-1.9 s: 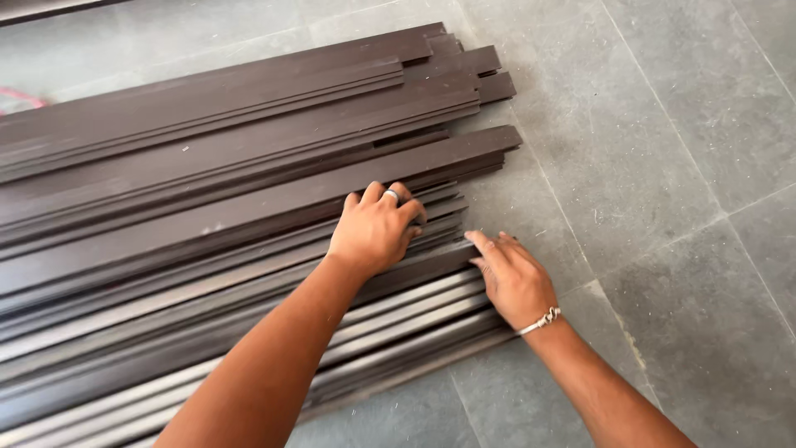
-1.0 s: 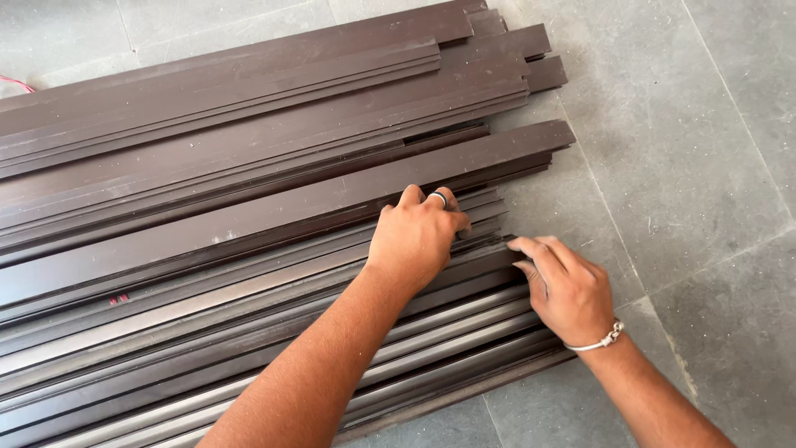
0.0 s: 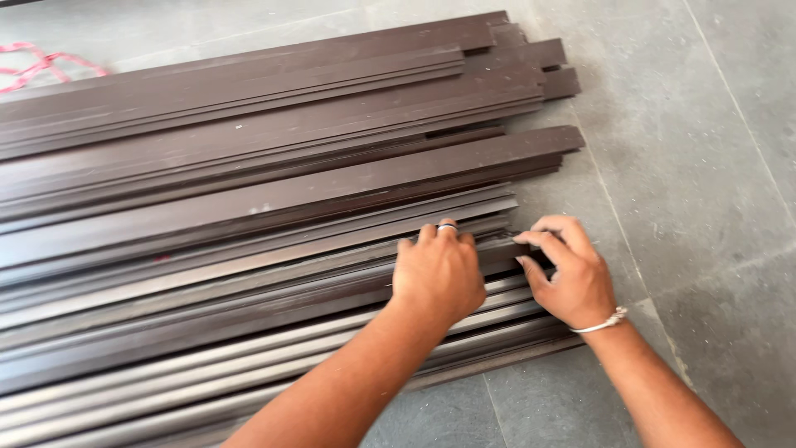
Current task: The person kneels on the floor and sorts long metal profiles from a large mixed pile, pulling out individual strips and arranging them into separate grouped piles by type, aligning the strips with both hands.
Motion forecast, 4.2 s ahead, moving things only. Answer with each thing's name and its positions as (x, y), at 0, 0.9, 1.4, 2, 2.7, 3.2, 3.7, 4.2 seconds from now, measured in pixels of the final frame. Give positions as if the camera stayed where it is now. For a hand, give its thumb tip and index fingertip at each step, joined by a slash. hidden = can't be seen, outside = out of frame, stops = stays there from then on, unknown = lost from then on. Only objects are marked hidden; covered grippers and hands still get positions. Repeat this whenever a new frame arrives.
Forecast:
dark brown metal profile with scuffed edge: (261, 307) (22, 336) outside (111, 299) (19, 328) outside (103, 323) (153, 322)
flat dark brown metal profile: (261, 327) (261, 327) (261, 327) (116, 325) (25, 364) (235, 315) stops
bunch of silver-edged metal profiles: (286, 368) (286, 368) (286, 368) (136, 361) (52, 387) (274, 348) stops
left hand: (467, 272)/(455, 250) (249, 310)/(223, 281) (231, 318)/(205, 295) (247, 342)/(199, 303) (177, 339)/(140, 333) (44, 304)/(67, 315) (75, 311)/(77, 313) (81, 334)/(63, 343)
right hand: (523, 256)/(522, 235) (451, 240)/(448, 212) (398, 233)/(401, 201) (465, 243)/(473, 205) unknown

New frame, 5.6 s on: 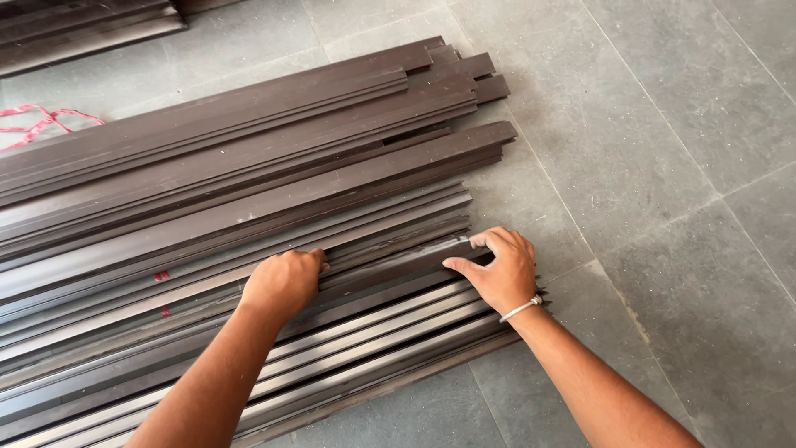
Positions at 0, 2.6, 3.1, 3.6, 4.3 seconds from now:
dark brown metal profile with scuffed edge: (236, 314) outside (74, 391) (148, 396) (204, 384)
flat dark brown metal profile: (267, 324) (267, 324) (267, 324) (267, 324) (228, 332)
left hand: (315, 273)/(315, 266) (82, 356)/(86, 342) (22, 420)/(29, 404) (84, 430)/(97, 409) (82, 438)/(84, 418)

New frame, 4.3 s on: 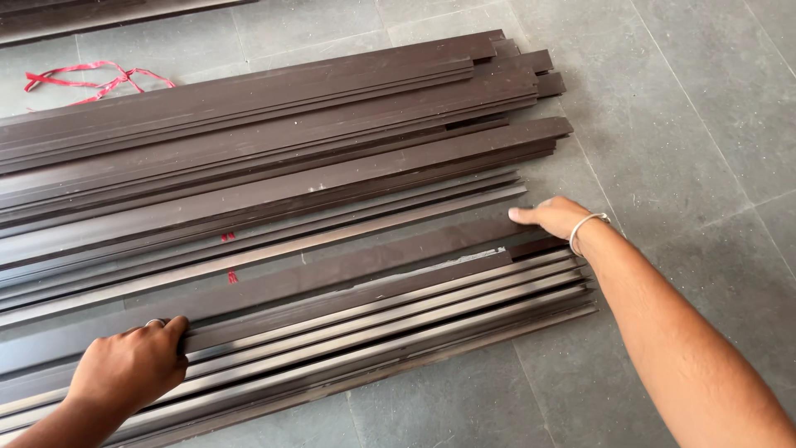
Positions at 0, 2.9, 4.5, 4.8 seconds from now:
dark brown metal profile with scuffed edge: (267, 321) (23, 311) (59, 301) (66, 302)
flat dark brown metal profile: (267, 287) (300, 298) stops
left hand: (171, 352)/(170, 338) (217, 280)/(214, 271) (354, 252)/(353, 237) (360, 256)/(359, 239)

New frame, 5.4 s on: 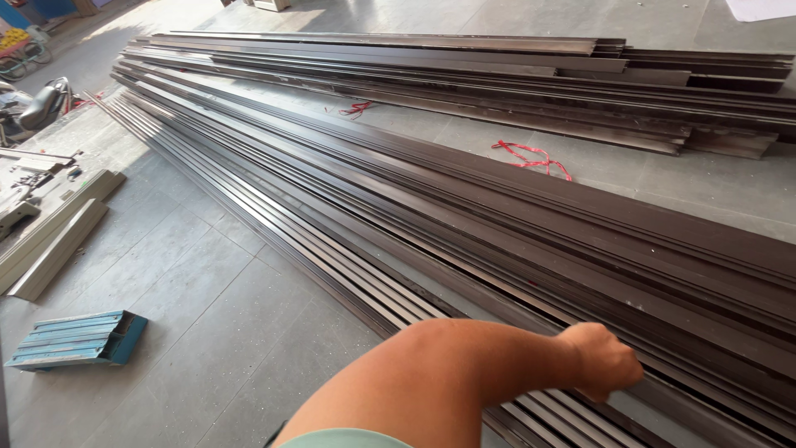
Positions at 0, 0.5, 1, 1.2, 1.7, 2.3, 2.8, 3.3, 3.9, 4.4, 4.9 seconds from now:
dark brown metal profile with scuffed edge: (429, 259) (551, 343) (566, 355) (557, 347) (564, 344) (601, 342) (596, 338) (587, 353) (595, 340) (597, 343) (592, 362)
silver-edged brown metal strip: (435, 246) (435, 246) (435, 246) (435, 246) (435, 246) (435, 246) (557, 315) (562, 316) (564, 318) (585, 335) (585, 335)
left hand: (603, 395)/(610, 375) (507, 331)/(527, 323) (503, 337)/(517, 323) (500, 331)/(526, 320) (522, 351)/(523, 318) (568, 319)/(552, 305) (627, 368)/(616, 349) (626, 366)/(613, 348) (630, 372)/(616, 351) (636, 402)/(648, 362) (637, 417)/(625, 367)

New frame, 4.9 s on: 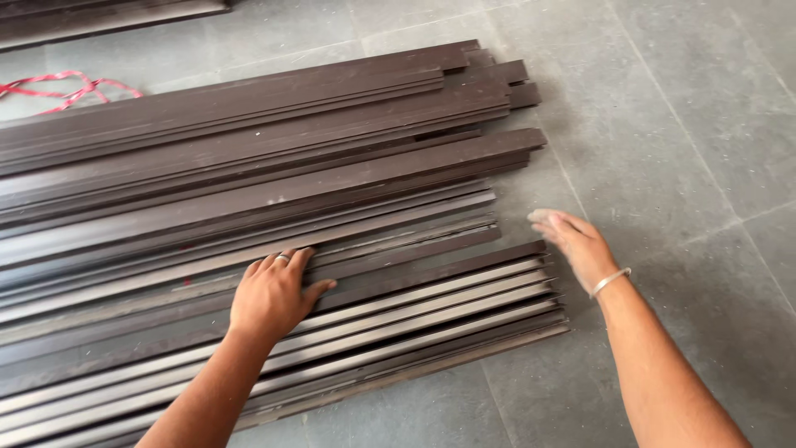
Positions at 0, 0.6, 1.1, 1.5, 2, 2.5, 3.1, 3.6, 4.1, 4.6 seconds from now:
dark brown metal profile with scuffed edge: (249, 290) (280, 313) (278, 294) (278, 294) (278, 294) (278, 294) (278, 294) (299, 285) (288, 285) (253, 292)
silver-edged brown metal strip: (249, 255) (249, 255) (241, 266) (251, 276) (274, 273) (274, 273) (274, 273) (274, 273) (281, 269) (224, 274)
silver-edged brown metal strip: (249, 240) (249, 240) (249, 240) (242, 244) (257, 246) (260, 238) (258, 239) (269, 239) (266, 239) (222, 247)
left hand: (334, 280)/(306, 247) (368, 284)/(344, 258) (312, 258)/(291, 243) (284, 262)/(265, 254) (282, 258)/(263, 228) (272, 236)/(259, 236) (276, 235)/(265, 233) (278, 250)/(263, 228) (283, 251)/(263, 231) (291, 247)/(268, 227)
right hand: (548, 219)/(531, 212) (549, 244)/(526, 225) (490, 221)/(492, 199) (485, 198)/(493, 178) (480, 182)/(481, 186) (477, 183)/(482, 192) (500, 199)/(503, 195) (528, 229)/(521, 221) (521, 224)/(515, 220) (522, 219)/(517, 214)

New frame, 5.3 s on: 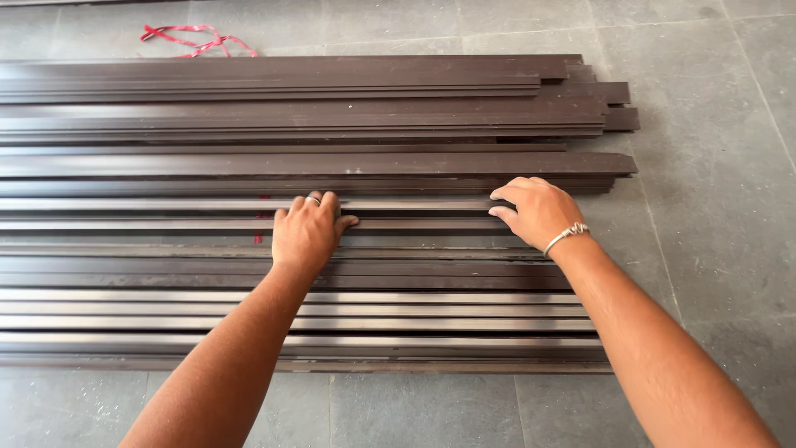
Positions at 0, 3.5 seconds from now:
silver-edged brown metal strip: (267, 224) (78, 214)
silver-edged brown metal strip: (267, 204) (85, 193)
left hand: (356, 221)/(328, 212) (279, 201)/(278, 197)

